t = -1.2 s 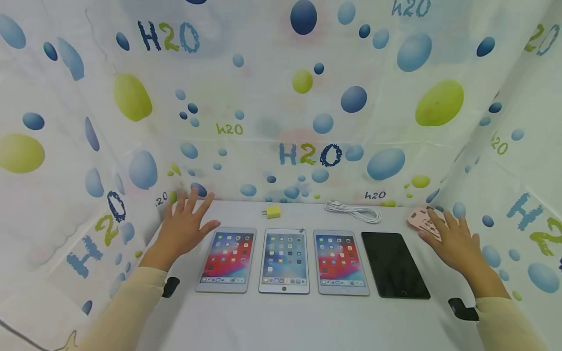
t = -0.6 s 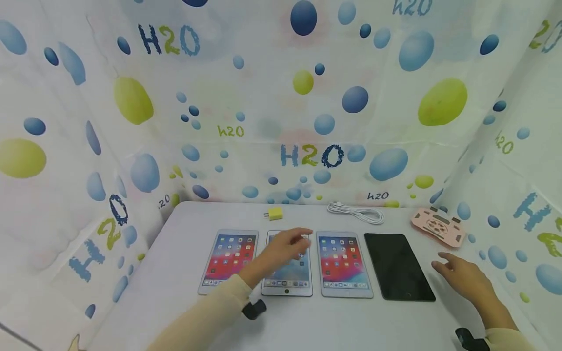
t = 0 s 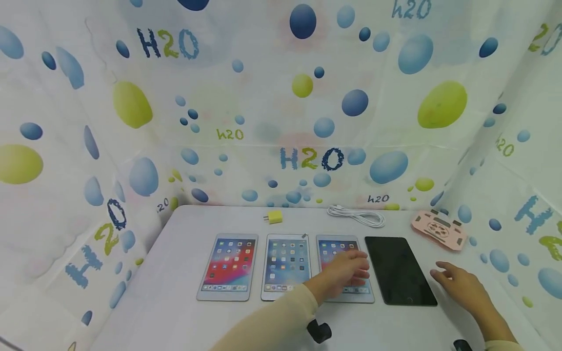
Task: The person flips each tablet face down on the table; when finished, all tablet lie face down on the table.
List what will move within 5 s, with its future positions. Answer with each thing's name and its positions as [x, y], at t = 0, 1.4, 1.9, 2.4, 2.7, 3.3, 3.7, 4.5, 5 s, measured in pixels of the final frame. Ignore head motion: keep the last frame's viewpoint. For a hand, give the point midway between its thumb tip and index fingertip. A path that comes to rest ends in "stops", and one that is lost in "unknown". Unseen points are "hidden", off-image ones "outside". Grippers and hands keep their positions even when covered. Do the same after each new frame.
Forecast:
dark gray tablet: [400, 270] [400, 268] [403, 260] [393, 256] [387, 254] [385, 250] [400, 248] [402, 259] [402, 266]
left hand: [362, 259] [381, 275] [388, 273] [388, 257] [388, 256] [387, 254] [388, 253] [376, 273] [377, 278]

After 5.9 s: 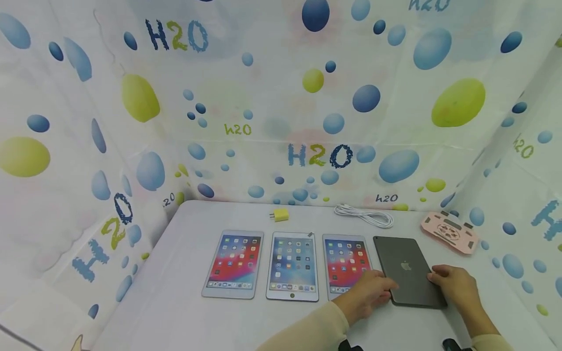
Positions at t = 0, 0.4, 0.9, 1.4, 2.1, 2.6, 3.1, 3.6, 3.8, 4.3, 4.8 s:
white and gold tablet with red wallpaper: [350, 267] [350, 267] [350, 267] [350, 267] [351, 266] [350, 260] [342, 258] [336, 255] [336, 253] [337, 247] [346, 251]
left hand: [385, 281] [388, 283] [329, 263] [325, 261] [328, 260] [332, 259] [334, 250] [336, 249] [336, 249] [332, 245] [326, 253]
right hand: [424, 271] [423, 272] [405, 255] [371, 260] [372, 258] [363, 254] [346, 248] [336, 248] [335, 248] [339, 248] [364, 245]

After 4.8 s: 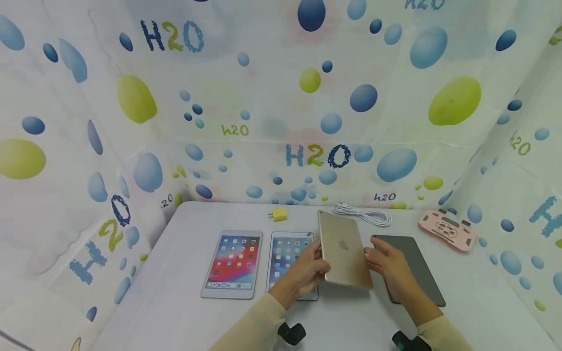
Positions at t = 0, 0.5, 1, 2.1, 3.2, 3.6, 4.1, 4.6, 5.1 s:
white and gold tablet with red wallpaper: [344, 250] [351, 254] [351, 260] [352, 265] stops
left hand: [324, 253] [321, 258] [325, 265] [328, 266] [270, 262] [269, 260] [270, 260] [276, 257] [283, 255]
right hand: [363, 244] [371, 246] [372, 249] [369, 255] [312, 258] [309, 257] [310, 255] [303, 252] [298, 250]

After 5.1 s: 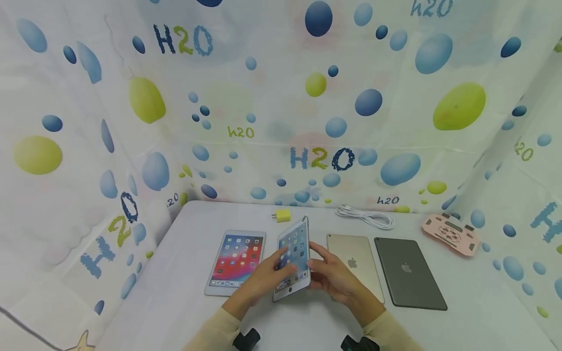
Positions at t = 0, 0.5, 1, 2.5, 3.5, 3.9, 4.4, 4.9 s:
left hand: [285, 256] [295, 259] [295, 252] [274, 264] [273, 272] [273, 273] [275, 272] [259, 260]
right hand: [300, 252] [295, 251] [293, 247] [318, 252] [315, 257] [316, 257] [316, 257] [302, 252]

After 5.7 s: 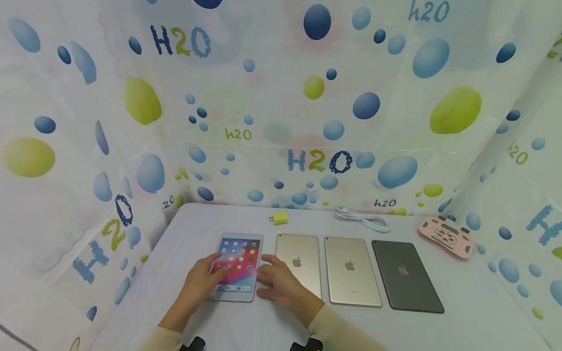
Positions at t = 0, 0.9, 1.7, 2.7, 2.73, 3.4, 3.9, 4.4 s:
white and gold tablet with red wallpaper: [234, 266] [234, 259] [230, 255] [230, 247] [230, 247] [232, 254] [236, 257] [240, 259]
left hand: [217, 262] [222, 253] [225, 251] [211, 243] [210, 244] [204, 259] [204, 265] [208, 270]
right hand: [253, 263] [248, 251] [226, 250] [230, 256] [231, 256] [253, 253] [253, 255] [257, 254]

